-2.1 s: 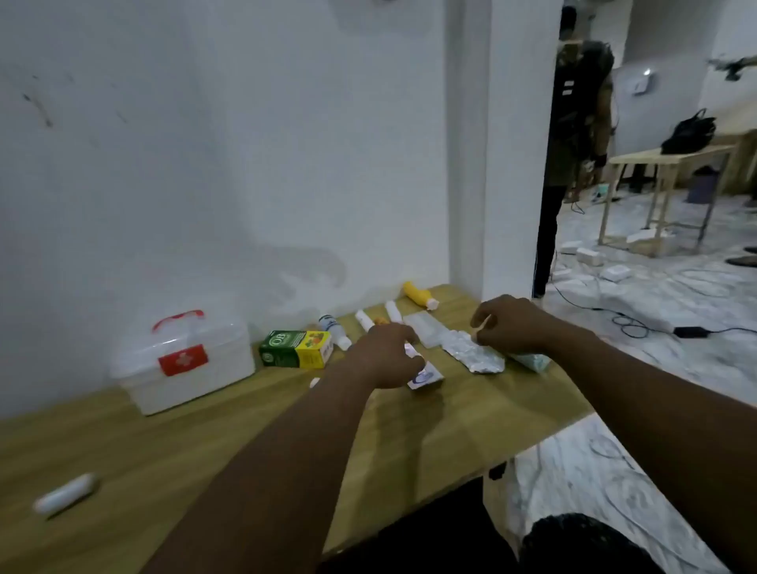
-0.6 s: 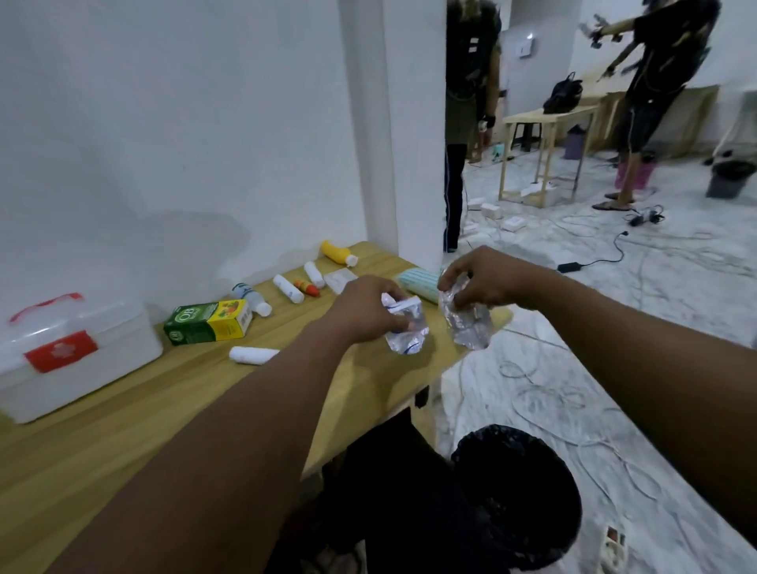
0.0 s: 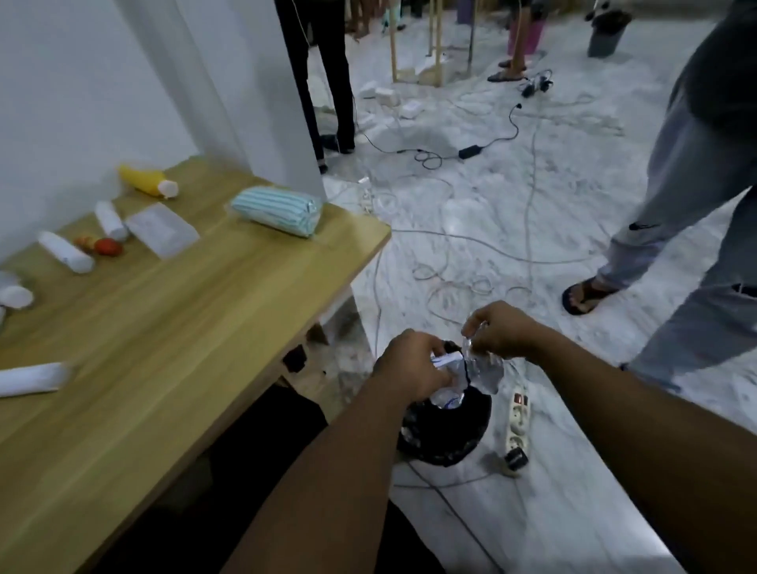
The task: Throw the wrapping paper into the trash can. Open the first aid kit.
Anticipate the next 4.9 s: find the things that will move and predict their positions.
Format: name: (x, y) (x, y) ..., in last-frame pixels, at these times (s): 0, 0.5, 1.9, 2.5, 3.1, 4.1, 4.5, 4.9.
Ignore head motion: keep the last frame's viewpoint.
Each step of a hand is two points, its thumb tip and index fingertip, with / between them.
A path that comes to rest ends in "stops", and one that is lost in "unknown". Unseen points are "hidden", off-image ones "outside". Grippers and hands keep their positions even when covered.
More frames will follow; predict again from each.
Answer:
crumpled white printed wrapper: (448, 379) (422, 393) hidden hidden hidden hidden hidden hidden
crumpled silvery wrapper: (483, 366) (446, 395) hidden hidden hidden hidden hidden hidden
left hand: (449, 373)/(442, 369) (418, 386)/(418, 375) outside outside outside outside outside outside
right hand: (477, 350)/(468, 344) (449, 379)/(439, 379) outside outside outside outside outside outside

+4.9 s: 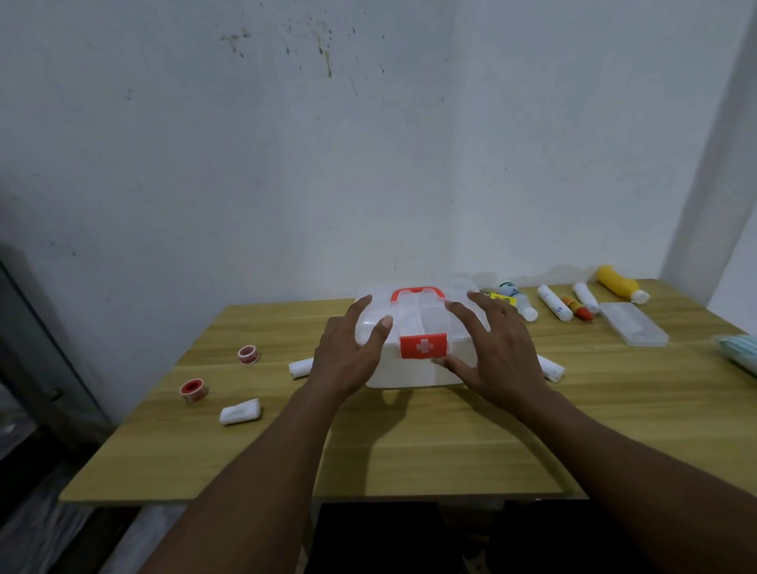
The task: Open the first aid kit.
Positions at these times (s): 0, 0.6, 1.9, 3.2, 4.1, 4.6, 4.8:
left hand: (387, 316)/(367, 293) (387, 318)/(367, 293) (398, 322)/(374, 296) (387, 317)/(355, 296) (350, 245)/(356, 266) (352, 273)/(355, 289) (353, 281)/(349, 291)
right hand: (437, 354)/(453, 303) (438, 352)/(457, 302) (437, 331)/(440, 345) (447, 301)/(479, 285) (448, 220)/(461, 253) (443, 270)/(449, 278) (447, 274)/(459, 278)

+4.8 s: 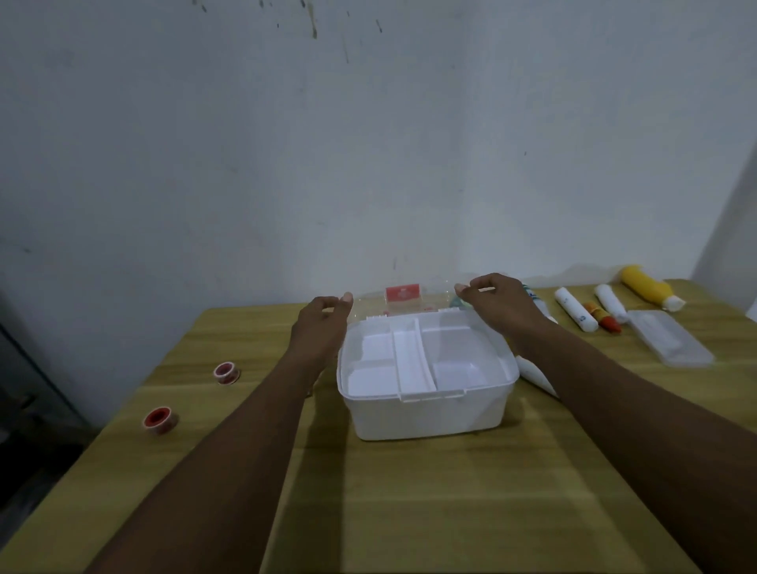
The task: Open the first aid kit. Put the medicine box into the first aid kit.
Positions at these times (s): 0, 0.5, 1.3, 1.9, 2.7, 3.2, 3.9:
white first aid kit with clear lid: (427, 374) (410, 371) (407, 358) stops
green and yellow medicine box: (459, 304) (459, 304) (488, 312) (486, 255) (419, 345) (415, 348) hidden
left hand: (346, 290)/(341, 300) (333, 323)/(335, 331) (330, 311)/(330, 315) (333, 311)/(330, 316) (333, 310)/(331, 313) (331, 310)/(329, 315) (521, 264)/(517, 269)
right hand: (457, 282)/(469, 285) (455, 309)/(459, 312) (507, 330)/(511, 310) (504, 258)/(503, 240) (423, 360)/(420, 338) (422, 355)/(419, 341) (596, 291)/(593, 295)

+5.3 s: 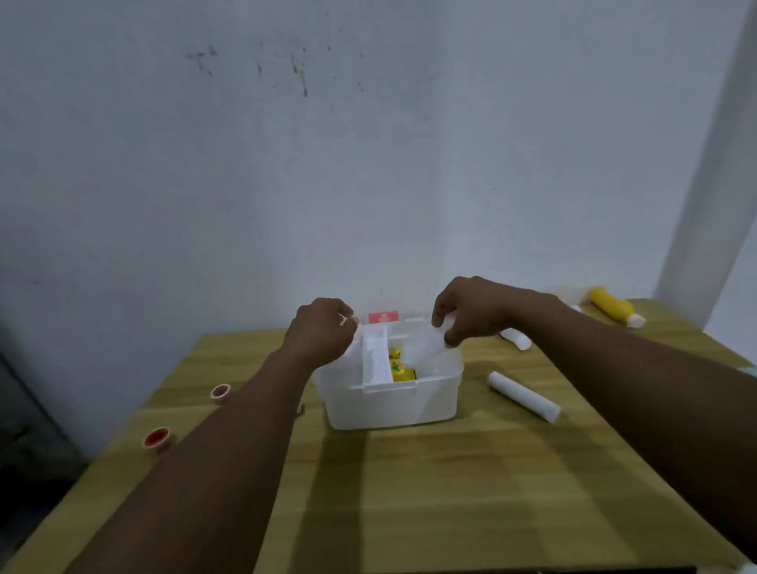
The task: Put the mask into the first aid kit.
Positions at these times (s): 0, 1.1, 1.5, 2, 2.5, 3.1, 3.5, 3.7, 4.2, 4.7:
flat clear plastic case: (426, 346) (431, 371) (428, 371) (433, 364) (433, 364) (433, 364) hidden hidden hidden hidden
pack of teal face masks: hidden hidden hidden outside outside (721, 358) (493, 303) (431, 350) (405, 372) hidden
left hand: (356, 318)/(353, 315) (350, 336)/(342, 322) (352, 338)/(343, 322) (377, 314)/(369, 300) (664, 342)/(666, 345) (671, 344)/(670, 344) (424, 293)/(428, 296) (357, 315)/(358, 313) (353, 340)/(346, 329) (352, 341)/(345, 331)
right hand: (443, 341)/(433, 322) (404, 316)/(413, 341) (396, 319)/(397, 333) (434, 298)/(432, 315) (720, 346)/(720, 354) (711, 366)/(719, 338) (492, 311)/(485, 286) (430, 345)/(415, 331) (407, 379)/(408, 364) (398, 331)/(411, 330)

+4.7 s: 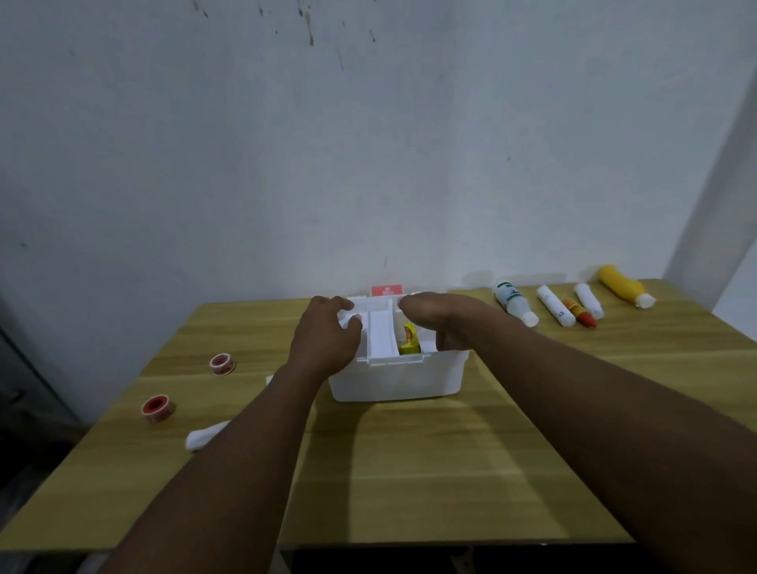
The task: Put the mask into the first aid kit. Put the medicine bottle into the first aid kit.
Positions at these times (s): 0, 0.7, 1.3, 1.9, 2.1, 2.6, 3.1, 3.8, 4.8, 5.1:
white first aid kit with clear lid: (395, 352) (397, 352) (389, 330) (389, 330) (389, 330) (389, 330) (389, 330) (389, 330) (395, 349) (395, 348)
long white roll: hidden hidden (530, 365) (557, 295) (550, 299) (578, 261) (570, 280) (503, 222) (421, 336) (416, 336)
white roll with small print: (556, 305) (556, 305) (556, 305) (556, 305) (551, 293) (557, 292) (562, 290) (474, 263) hidden hidden
short white roll: (588, 301) (588, 301) (588, 301) (588, 301) (588, 301) hidden hidden (493, 280) hidden hidden
left hand: (357, 313)/(350, 302) (360, 315)/(355, 300) (510, 304)/(506, 291) (532, 287)/(525, 283) (524, 286)/(518, 282) (529, 283)/(525, 276) (517, 282)/(514, 276) (409, 266)/(414, 256) (355, 314)/(348, 295) (355, 314)/(348, 294)
right hand: (406, 304)/(418, 304) (413, 296)/(419, 305) (515, 360)/(532, 367) (567, 303)/(562, 310) (562, 310)/(548, 317) (586, 285)/(572, 265) (580, 311)/(594, 288) (502, 260)/(494, 260) (449, 339)/(443, 333) (421, 336)/(443, 337)

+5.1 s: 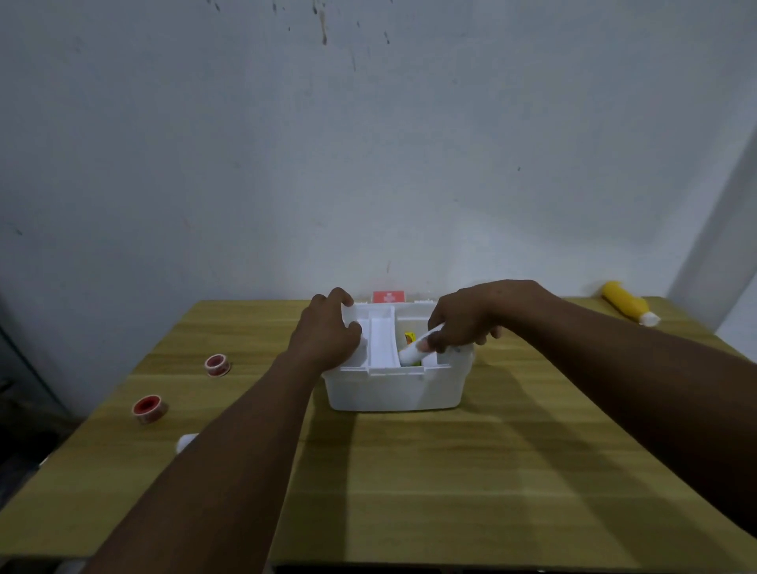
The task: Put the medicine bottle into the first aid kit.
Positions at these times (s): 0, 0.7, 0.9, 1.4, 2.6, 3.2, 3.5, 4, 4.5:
right hand: (423, 348)/(445, 349) (466, 353)/(433, 353) (461, 364)/(440, 360) (424, 324)/(418, 311) (434, 342)/(435, 339) (431, 348)/(438, 344) (430, 345)/(431, 343) (461, 366)/(424, 357) (439, 358)/(408, 351)

